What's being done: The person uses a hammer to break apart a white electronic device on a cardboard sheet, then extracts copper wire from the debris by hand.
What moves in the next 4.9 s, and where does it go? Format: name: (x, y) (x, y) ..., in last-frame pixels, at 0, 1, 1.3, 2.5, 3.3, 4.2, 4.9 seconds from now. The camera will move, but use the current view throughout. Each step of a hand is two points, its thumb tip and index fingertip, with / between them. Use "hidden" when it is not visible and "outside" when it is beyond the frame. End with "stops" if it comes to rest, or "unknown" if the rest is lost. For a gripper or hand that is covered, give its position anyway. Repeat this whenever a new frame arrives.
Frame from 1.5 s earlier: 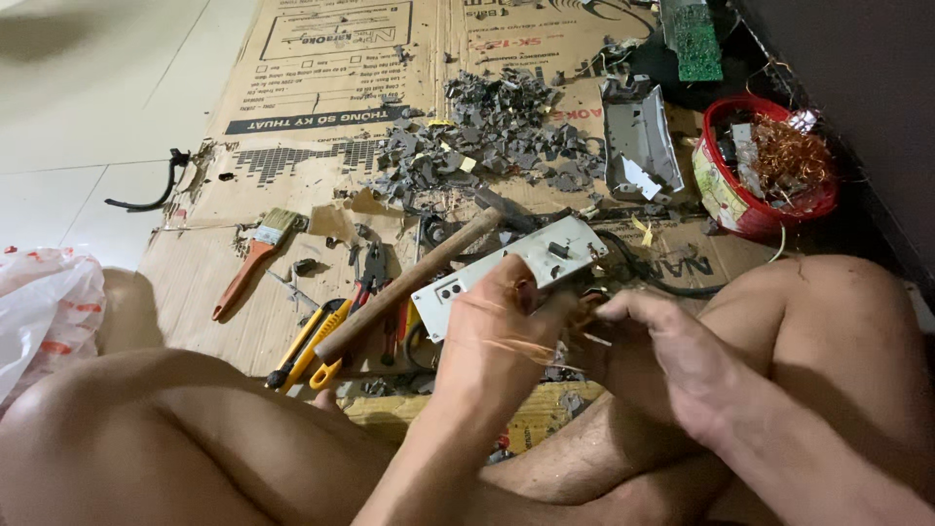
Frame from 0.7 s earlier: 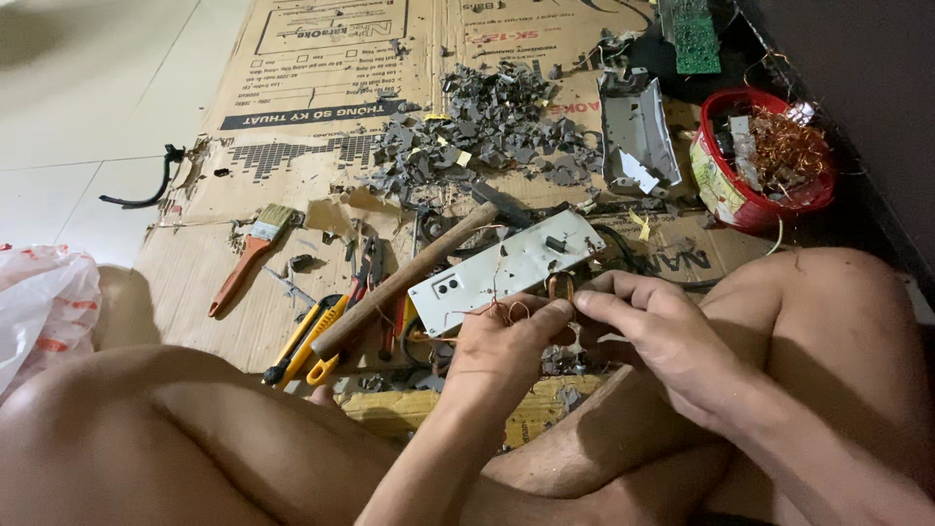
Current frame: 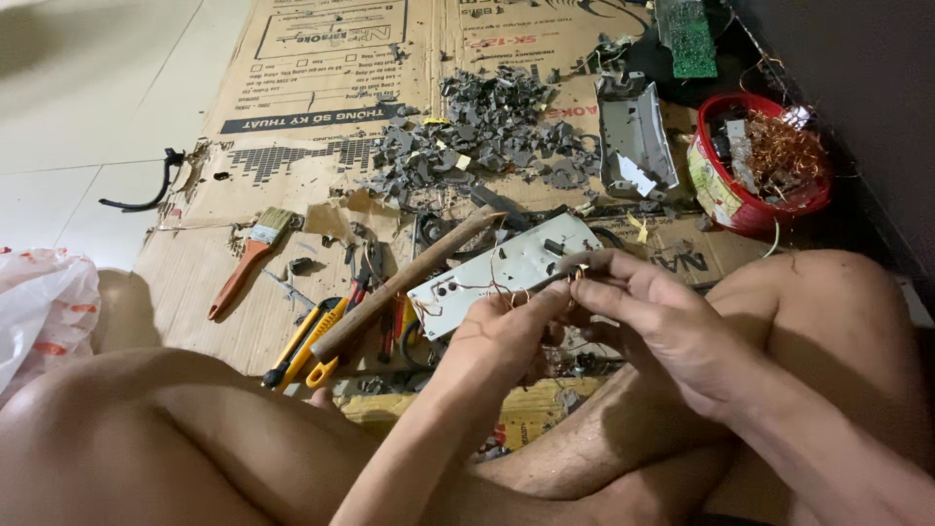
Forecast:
copper wire strand: (508, 298) (414, 253) (415, 251) (513, 283) (466, 270) (461, 284) (474, 301)
small transformer coil core: (571, 281) (638, 274) (627, 271) (601, 309) (613, 297) (589, 332) (607, 295)
left hand: (565, 284)/(552, 320) (465, 242)/(447, 262) (446, 229)/(450, 254) (579, 288)/(553, 318) (524, 277)/(500, 279) (481, 257)/(475, 260) (527, 299)/(512, 334)
right hand: (578, 289)/(559, 261) (669, 266)/(644, 250) (627, 274)/(618, 262) (626, 317)/(619, 317) (597, 313)/(600, 304) (580, 335)/(578, 322) (624, 276)/(616, 279)

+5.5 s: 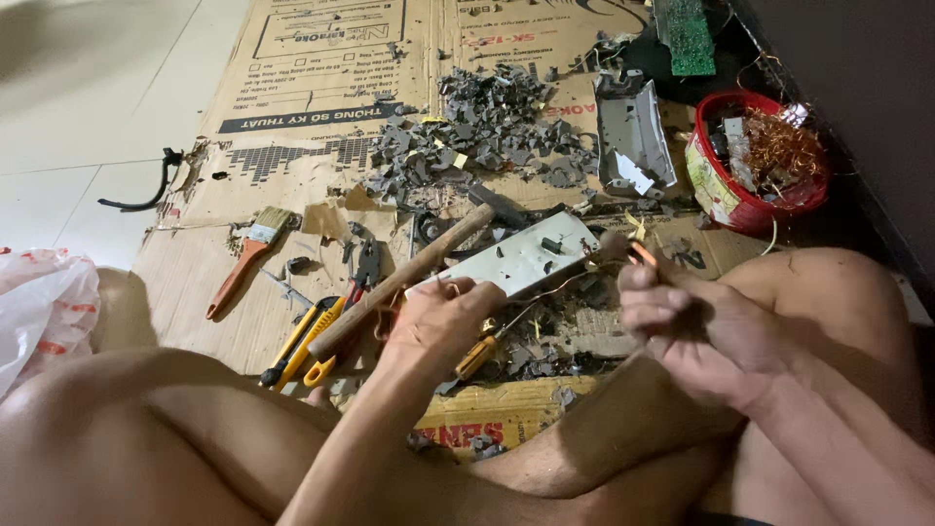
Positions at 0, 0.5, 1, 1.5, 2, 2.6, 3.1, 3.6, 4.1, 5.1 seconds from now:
copper wire strand: (438, 297) (387, 273) (395, 288) (487, 314) (531, 315) (494, 301) (501, 312) (434, 305) (427, 284) (411, 264)
small transformer coil core: (640, 256) (619, 310) (658, 260) (605, 299) (587, 317) (594, 308) (621, 296) (574, 381) (648, 271) (614, 265)
left hand: (495, 296)/(497, 295) (348, 234)/(388, 242) (461, 286)/(444, 294) (584, 335)/(561, 335) (579, 331)/(581, 327) (532, 301)/(520, 336) (533, 322)/(537, 346) (472, 283)/(478, 307) (464, 287)/(460, 301) (437, 251)/(447, 267)
right hand: (651, 265)/(623, 252) (619, 314)/(608, 304) (656, 270)/(670, 268) (603, 293)/(601, 282) (590, 314)/(584, 312) (592, 304)/(604, 324) (623, 293)/(614, 283) (583, 410)/(557, 400) (658, 265)/(644, 266) (636, 288)/(599, 291)

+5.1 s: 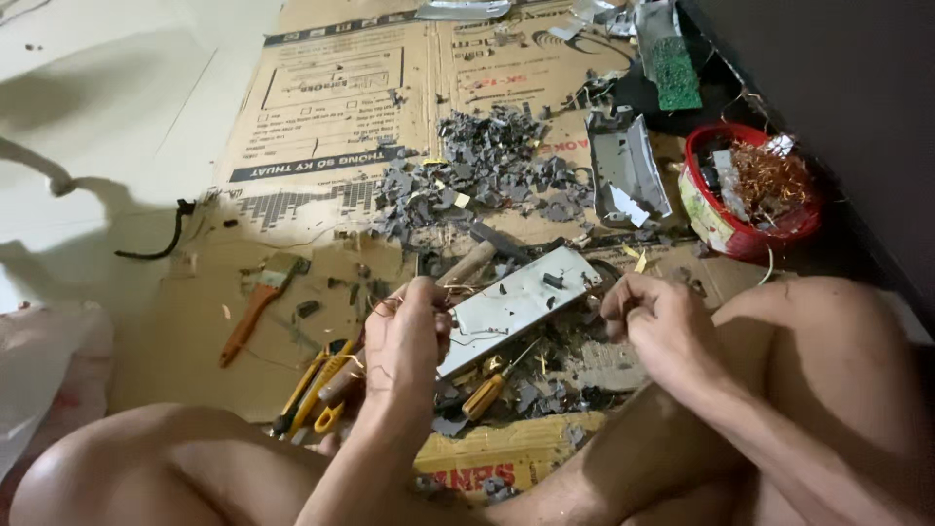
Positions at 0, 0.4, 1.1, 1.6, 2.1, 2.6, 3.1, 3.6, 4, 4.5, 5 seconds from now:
copper wire strand: (416, 310) (431, 342) (542, 335) (496, 335) (544, 354) (587, 325) (577, 359) hidden hidden hidden hidden
left hand: (440, 297)/(451, 312) (441, 286)/(444, 282) (560, 370)/(570, 376) (482, 256)/(570, 298) (498, 273)/(516, 273) (608, 354)/(605, 291) (491, 322)/(575, 336) (525, 312)/(575, 350) (551, 311)/(576, 298) (580, 263)/(622, 301) (610, 304)/(588, 304)
right hand: (637, 322)/(601, 326) (669, 254)/(596, 252) (531, 304)/(547, 313) (500, 293)/(497, 306) (520, 277)/(517, 340) (593, 280)/(577, 332) (622, 232)/(575, 312) (541, 316)/(532, 322) (533, 346)/(528, 301) (790, 141)/(798, 159) (722, 183)/(771, 146)

